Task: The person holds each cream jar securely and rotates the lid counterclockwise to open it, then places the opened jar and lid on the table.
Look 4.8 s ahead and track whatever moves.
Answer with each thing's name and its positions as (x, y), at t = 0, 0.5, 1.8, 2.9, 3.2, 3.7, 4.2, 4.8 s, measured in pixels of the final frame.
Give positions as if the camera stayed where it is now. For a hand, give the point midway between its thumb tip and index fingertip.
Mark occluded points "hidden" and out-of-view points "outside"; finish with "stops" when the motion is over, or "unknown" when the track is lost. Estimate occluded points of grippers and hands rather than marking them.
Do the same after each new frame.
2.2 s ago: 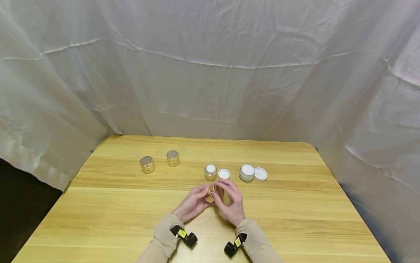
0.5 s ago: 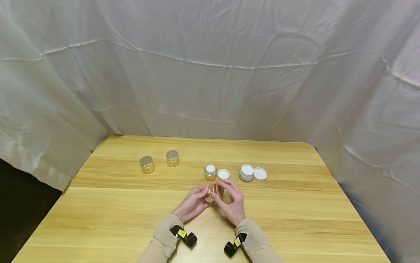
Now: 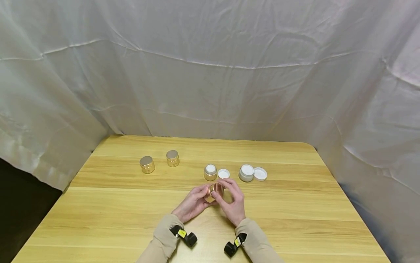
small gold cream jar: (209, 195) (209, 195) (207, 187) (192, 175) (183, 173) (179, 172) (179, 173) (175, 172)
gold lid with white lining: (217, 191) (217, 191) (224, 191) (211, 194) (210, 195) (208, 194) (199, 190) (192, 181)
left hand: (214, 186) (214, 186) (207, 180) (195, 174) (186, 172) (182, 170) (181, 169) (177, 170)
right hand: (217, 188) (216, 188) (222, 185) (211, 198) (209, 195) (209, 194) (200, 189) (192, 180)

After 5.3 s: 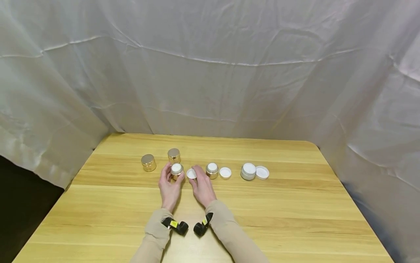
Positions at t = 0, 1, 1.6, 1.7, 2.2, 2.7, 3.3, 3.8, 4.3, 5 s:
gold cream jar with lid: (174, 156) (174, 156) (174, 156) (174, 156) (174, 156) (174, 156) (174, 156) (165, 162) (162, 172) (163, 174)
left hand: (178, 169) (178, 169) (179, 167) (180, 167) (179, 169) (174, 169) (173, 155) (171, 159) (170, 168) (164, 171)
right hand: (192, 173) (198, 187) (200, 193) (200, 193) unknown

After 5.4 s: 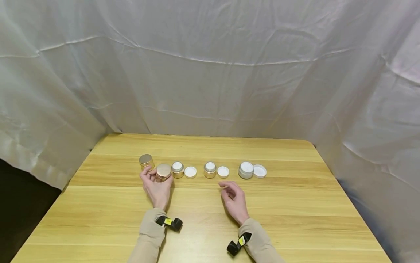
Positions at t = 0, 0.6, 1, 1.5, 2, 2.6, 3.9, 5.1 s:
gold cream jar with lid: (163, 173) (184, 176) (195, 177) (202, 179) (214, 183) (218, 188) (217, 192) (218, 192)
left hand: (163, 172) (188, 177) (200, 179) (205, 179) (213, 181) (217, 184) stops
right hand: (222, 188) (227, 185) (229, 183) (231, 183) (227, 185) (221, 188) (216, 190) (218, 188)

